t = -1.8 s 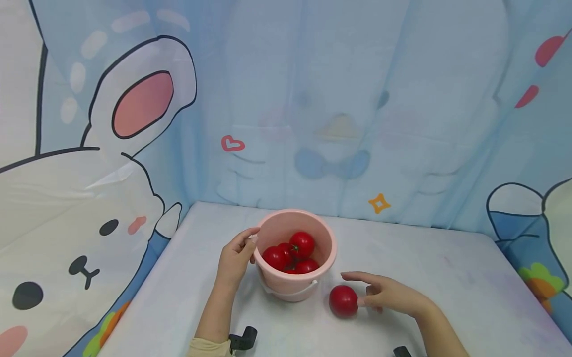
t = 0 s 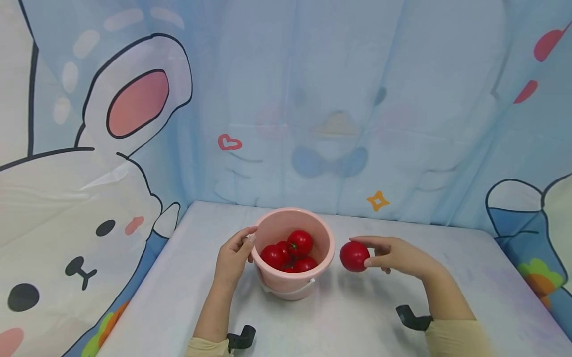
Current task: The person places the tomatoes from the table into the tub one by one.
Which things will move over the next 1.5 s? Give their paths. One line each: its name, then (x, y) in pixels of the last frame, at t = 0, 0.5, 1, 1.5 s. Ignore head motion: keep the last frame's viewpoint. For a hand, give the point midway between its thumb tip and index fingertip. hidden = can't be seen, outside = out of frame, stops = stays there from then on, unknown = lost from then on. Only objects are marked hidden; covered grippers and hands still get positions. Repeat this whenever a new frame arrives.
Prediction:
red tomato: (354, 256) (327, 221) (284, 224) (282, 234)
right hand: (369, 250) (344, 216) (301, 219) (294, 230)

